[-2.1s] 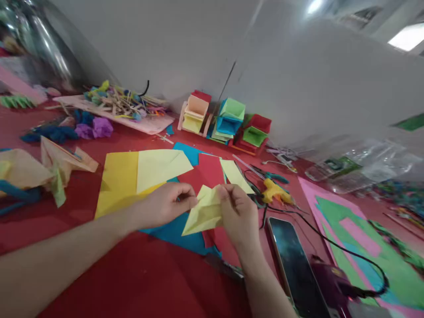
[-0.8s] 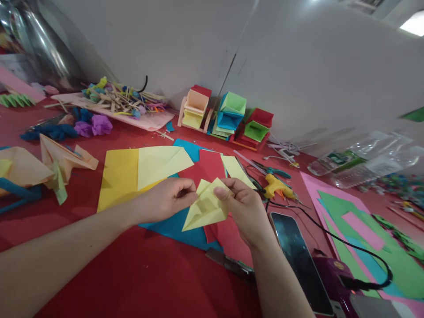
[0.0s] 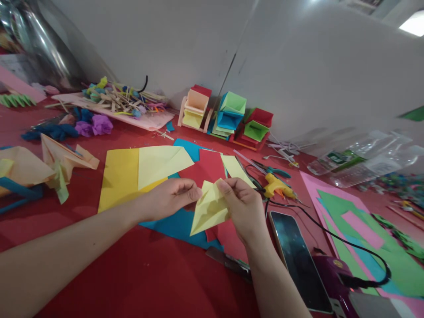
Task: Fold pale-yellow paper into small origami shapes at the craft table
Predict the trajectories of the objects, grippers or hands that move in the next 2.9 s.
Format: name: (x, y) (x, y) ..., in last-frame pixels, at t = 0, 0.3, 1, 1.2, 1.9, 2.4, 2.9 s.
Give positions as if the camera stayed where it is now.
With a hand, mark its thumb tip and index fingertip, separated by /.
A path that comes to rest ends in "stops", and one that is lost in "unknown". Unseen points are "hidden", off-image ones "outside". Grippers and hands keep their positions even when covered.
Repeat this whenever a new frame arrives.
pale-yellow folded origami paper: (210, 208) (206, 208) (205, 207) (204, 207) (202, 202) stops
left hand: (203, 194)/(193, 204) (204, 201)/(189, 201) (201, 200)/(187, 200) (203, 201)/(186, 200) (199, 196)/(192, 200) (204, 198)/(200, 199) (203, 200)/(205, 197)
right hand: (219, 181)/(218, 190) (218, 181)/(216, 189) (216, 182)/(215, 190) (217, 183)/(214, 189) (206, 189)/(210, 182) (203, 193)/(209, 183) (210, 190)/(217, 183)

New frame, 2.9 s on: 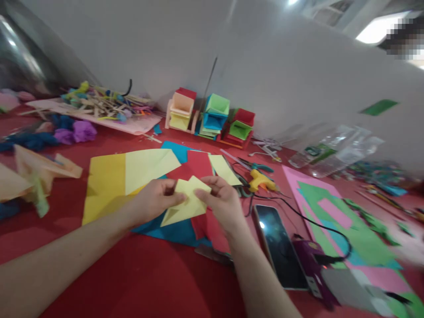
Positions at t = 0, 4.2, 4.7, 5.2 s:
left hand: (188, 200)/(191, 197) (187, 196)/(167, 203) (186, 178)/(181, 189) (182, 190)/(175, 201)
right hand: (194, 190)/(201, 182) (218, 260)/(215, 239) (201, 182)/(197, 198) (203, 185)/(204, 204)

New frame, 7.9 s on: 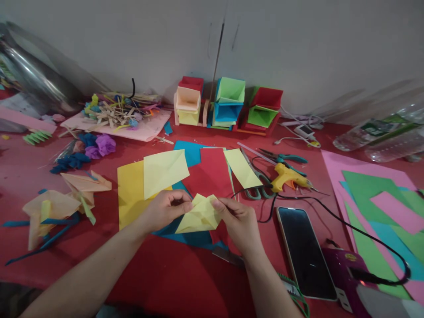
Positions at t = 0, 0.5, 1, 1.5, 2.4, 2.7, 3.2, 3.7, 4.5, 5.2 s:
pale-yellow folded origami paper: (200, 215) (203, 214) (203, 215) (203, 217) (197, 218) (194, 211) (194, 216) (195, 212) (202, 205) (209, 208)
left hand: (194, 203)/(189, 211) (195, 205)/(191, 211) (194, 204)/(188, 214) (200, 211)/(190, 211) (201, 210)/(198, 215) (196, 205)/(195, 209) (196, 209)/(193, 215) (189, 205)/(178, 213) (194, 191)/(191, 203) (215, 207)/(215, 211)
right hand: (213, 201)/(208, 204) (217, 199)/(212, 205) (218, 198)/(213, 204) (216, 199)/(211, 204) (208, 201)/(202, 203) (204, 208)/(205, 197) (207, 209)/(210, 217) (212, 207)/(213, 212) (218, 202)/(218, 208) (220, 202)/(221, 195)

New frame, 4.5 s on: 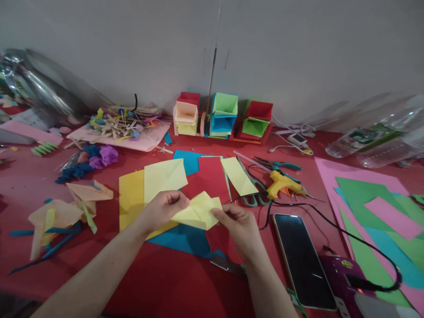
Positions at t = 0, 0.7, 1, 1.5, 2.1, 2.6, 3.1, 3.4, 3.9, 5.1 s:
pale-yellow folded origami paper: (199, 212) (205, 215) (206, 207) (205, 207) (206, 211) (209, 223) (206, 229) (204, 225) stops
left hand: (191, 199)/(188, 210) (210, 214)/(211, 218) (209, 210)/(210, 207) (202, 204)/(204, 210) (201, 203)/(207, 199) (204, 205)/(212, 209) (206, 208)/(211, 218) (201, 203)/(209, 212) (201, 203)/(207, 209) (203, 206)/(200, 222)
right hand: (214, 209)/(214, 215) (215, 209)/(217, 202) (219, 206)/(222, 190) (214, 215)/(214, 195) (219, 213)/(217, 221) (220, 213)/(229, 189) (224, 209)/(223, 210) (223, 212)/(217, 204) (223, 214)/(216, 208) (222, 211)/(220, 212)

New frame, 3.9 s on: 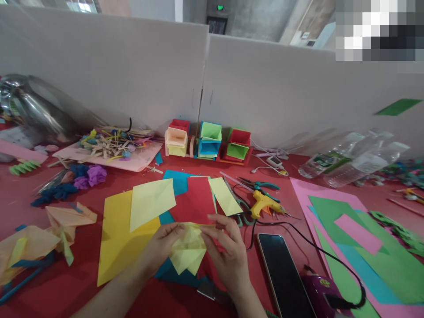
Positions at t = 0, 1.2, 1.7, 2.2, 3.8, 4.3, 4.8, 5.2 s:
pale-yellow folded origami paper: (188, 248) (190, 246) (188, 244) (188, 243) (190, 236) (185, 238) (187, 240) (187, 242)
left hand: (187, 224)/(193, 230) (189, 227)/(186, 244) (190, 227)/(190, 238) (189, 229)/(187, 240) (186, 224)/(184, 234) (179, 219)/(185, 220) (181, 223)/(184, 229) (184, 222)/(185, 230)
right hand: (208, 234)/(201, 229) (207, 232)/(206, 232) (203, 238)/(198, 240) (202, 236)/(198, 237) (196, 239)/(202, 223) (183, 251)/(190, 225) (193, 240)/(198, 223) (201, 238)/(198, 225)

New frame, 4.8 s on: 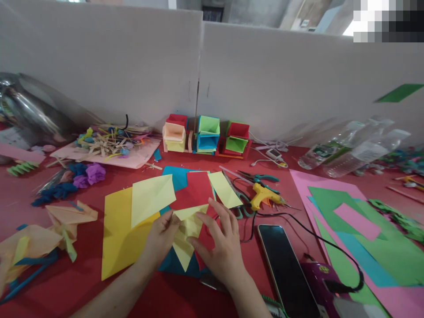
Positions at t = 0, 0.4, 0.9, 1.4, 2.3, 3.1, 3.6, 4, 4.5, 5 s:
pale-yellow folded origami paper: (187, 233) (188, 235) (189, 243) (189, 232) (190, 231) (193, 233) (190, 231) (189, 229) (192, 227) (193, 228)
left hand: (182, 217)/(185, 223) (184, 216)/(186, 224) (189, 221)/(189, 230) (187, 219)/(185, 228) (187, 219)/(192, 211) (185, 219)/(191, 220) (182, 216)/(189, 212) (178, 211)/(190, 207) (179, 211)/(188, 203) (183, 218)/(192, 210)
right hand: (194, 233)/(198, 216) (201, 231)/(199, 218) (205, 227)/(200, 217) (200, 229)/(197, 227) (205, 226)/(198, 225) (210, 223)/(211, 218) (198, 237)/(191, 229) (198, 230)/(191, 227) (200, 230)/(195, 228) (206, 224)/(203, 226)

